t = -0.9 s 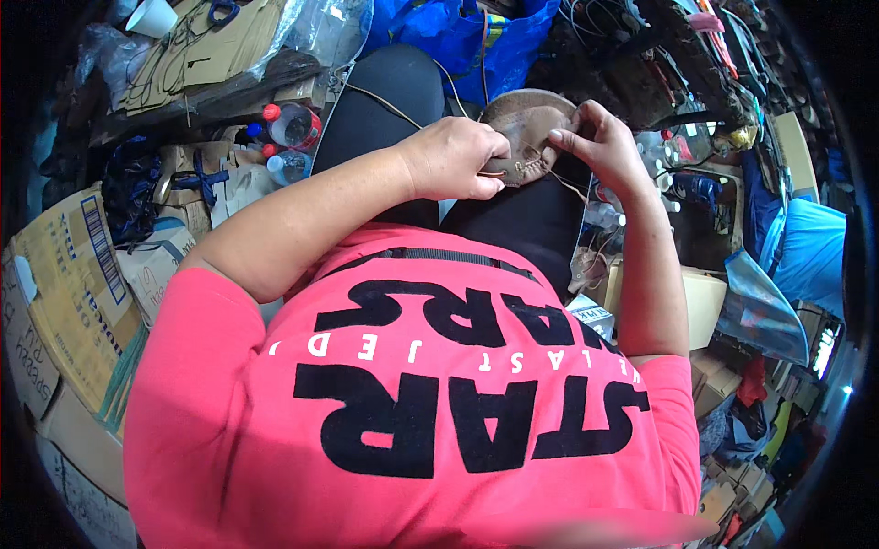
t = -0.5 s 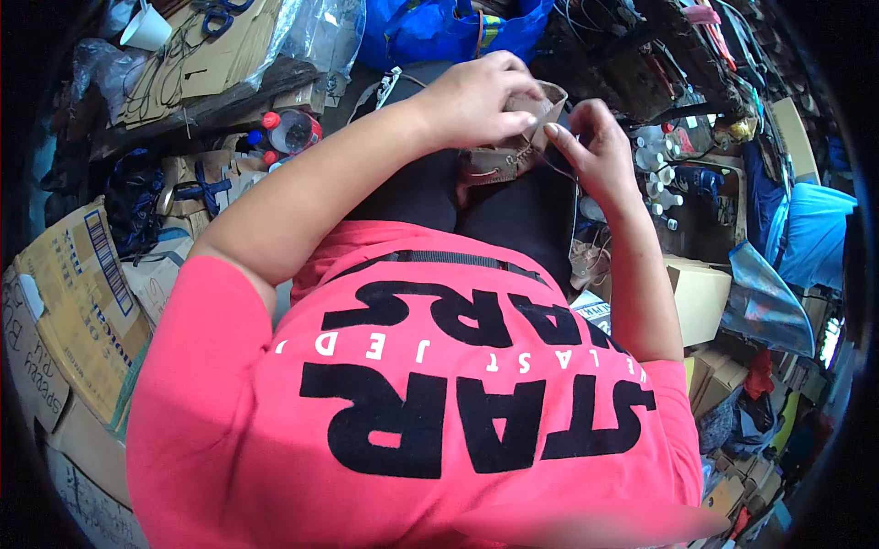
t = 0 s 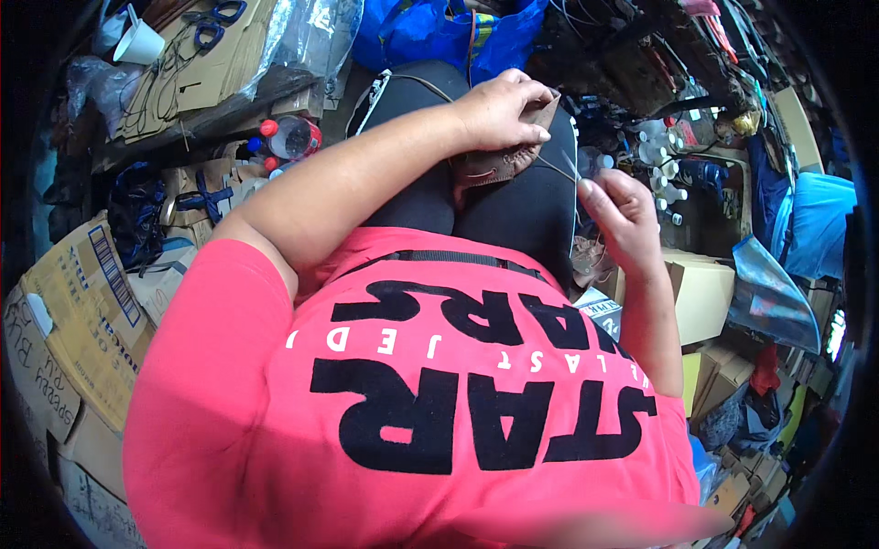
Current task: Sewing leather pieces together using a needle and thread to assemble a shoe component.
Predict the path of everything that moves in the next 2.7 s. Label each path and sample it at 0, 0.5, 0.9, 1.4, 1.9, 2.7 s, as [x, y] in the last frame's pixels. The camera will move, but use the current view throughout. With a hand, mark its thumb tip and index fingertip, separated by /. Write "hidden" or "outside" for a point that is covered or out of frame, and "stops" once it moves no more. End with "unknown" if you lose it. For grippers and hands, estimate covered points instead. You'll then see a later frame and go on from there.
needle with tan thread: [573, 169] [548, 154] [545, 148] [543, 143] [526, 132] [528, 136]
left hand: [545, 139]/[547, 103] [536, 126]/[548, 119] [535, 125]/[548, 123] [533, 137]/[554, 122] [488, 112]/[512, 112] [494, 117]/[509, 119]
right hand: [574, 189]/[584, 202] [563, 168]/[556, 152] [558, 164]/[555, 150] [555, 156]/[549, 144] [546, 171]/[541, 147] [563, 156]/[546, 141]

